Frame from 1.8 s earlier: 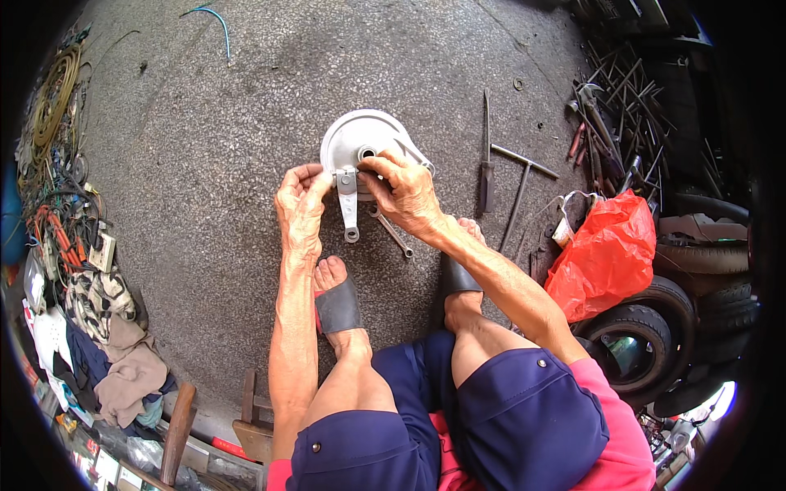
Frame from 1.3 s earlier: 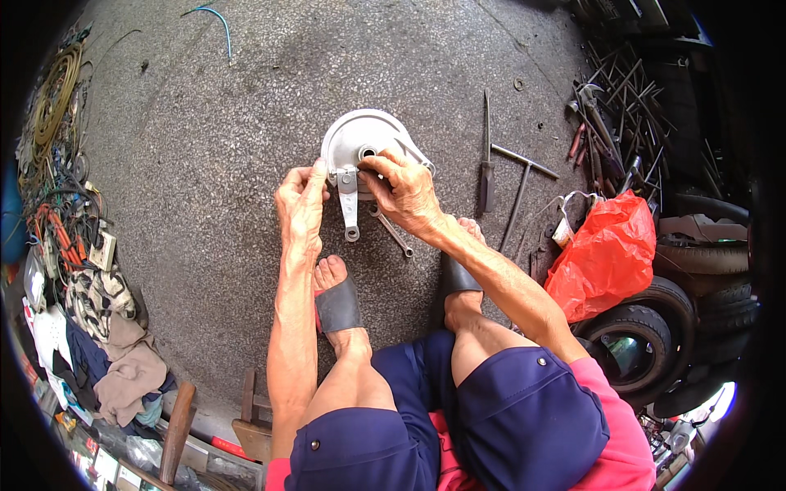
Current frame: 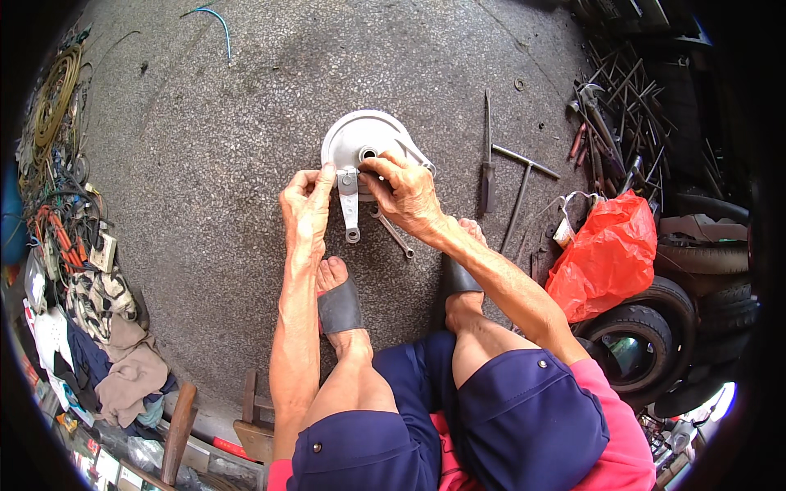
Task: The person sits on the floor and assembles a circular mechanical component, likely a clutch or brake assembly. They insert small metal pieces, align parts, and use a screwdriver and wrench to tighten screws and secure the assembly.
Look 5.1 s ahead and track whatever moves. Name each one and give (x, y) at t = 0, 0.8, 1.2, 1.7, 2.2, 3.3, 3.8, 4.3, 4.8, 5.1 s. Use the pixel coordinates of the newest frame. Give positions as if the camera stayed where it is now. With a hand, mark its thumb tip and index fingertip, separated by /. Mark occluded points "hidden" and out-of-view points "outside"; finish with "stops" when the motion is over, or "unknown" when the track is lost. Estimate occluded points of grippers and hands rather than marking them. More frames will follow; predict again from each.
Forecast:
small combination spanner: (393, 232) (393, 232) (393, 232) (393, 232) (393, 232) (412, 228) (394, 251) (360, 279) hidden hidden
left hand: (332, 173)/(328, 171) (331, 168)/(330, 174) (334, 173)/(333, 171) (327, 179)/(325, 175) (319, 229)/(322, 230) (395, 250)/(391, 247) (388, 257)/(381, 258) (348, 269)/(343, 258) (328, 188)/(326, 178) (331, 192)/(330, 175)
right hand: (365, 178)/(364, 165) (367, 178)/(367, 165) (365, 178)/(364, 165) (387, 171)/(389, 156) (513, 190)/(527, 203) (423, 230)/(424, 220) (412, 250)/(411, 238) (375, 300)/(393, 293) (414, 215)/(426, 205) (412, 173)/(425, 154)

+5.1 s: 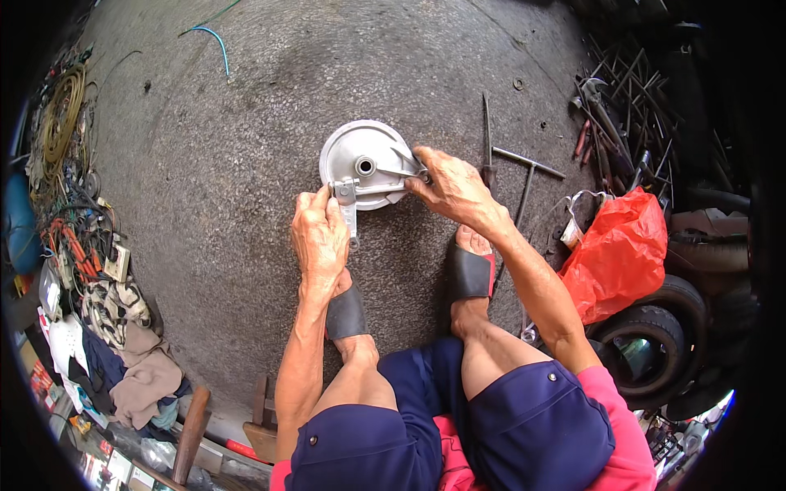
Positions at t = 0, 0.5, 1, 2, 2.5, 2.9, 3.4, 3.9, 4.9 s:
silver drum brake panel with lever arm: (366, 166) (347, 179) (333, 186) (336, 188) (306, 186) stops
T-handle socket wrench: (524, 199) (524, 199) (518, 210) (510, 192) (428, 205) (401, 204) (392, 212) (392, 213) (414, 192)
left hand: (331, 202)/(330, 185) (328, 208)/(308, 189) (309, 208)/(291, 188) (317, 208)/(298, 198) (288, 207)/(277, 205) stops
right hand: (411, 180)/(423, 160) (385, 218)/(399, 192) (518, 214)/(514, 206) (564, 220)/(559, 207) (456, 219)/(448, 204) (440, 217)/(432, 203) (452, 209)/(443, 189) (473, 241)/(452, 218) (505, 166)/(500, 143)

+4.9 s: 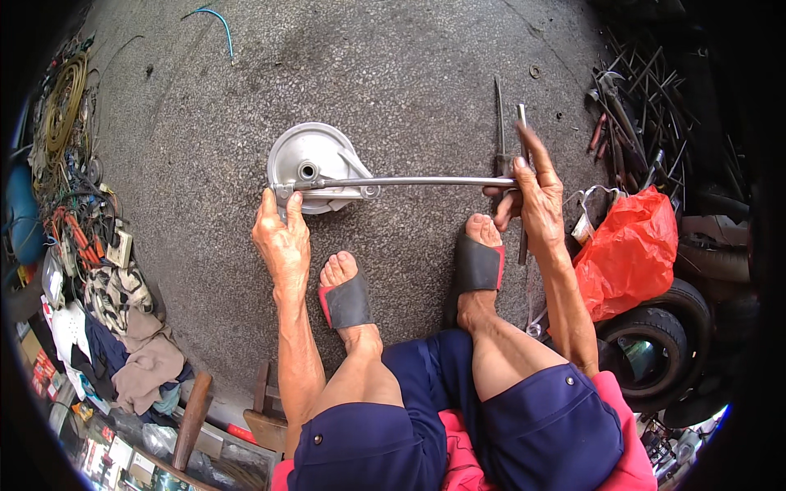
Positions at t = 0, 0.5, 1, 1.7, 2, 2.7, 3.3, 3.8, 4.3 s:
T-handle socket wrench: (424, 180) (426, 168) (420, 177) (422, 172) (422, 173) (422, 180) (431, 166) (424, 166) (421, 178)
left hand: (292, 195)/(275, 191) (299, 193)/(285, 194) (298, 196)/(286, 198) (274, 201)/(279, 187) (276, 200)/(280, 188) (300, 202)/(287, 189) stops
right hand: (520, 156)/(514, 131) (508, 164)/(503, 161) (507, 161)/(509, 153) (514, 169)/(510, 166) (514, 164)/(509, 153) (517, 160)/(522, 190) (535, 158)/(514, 137) (521, 164)/(519, 139) (514, 173)/(520, 144)

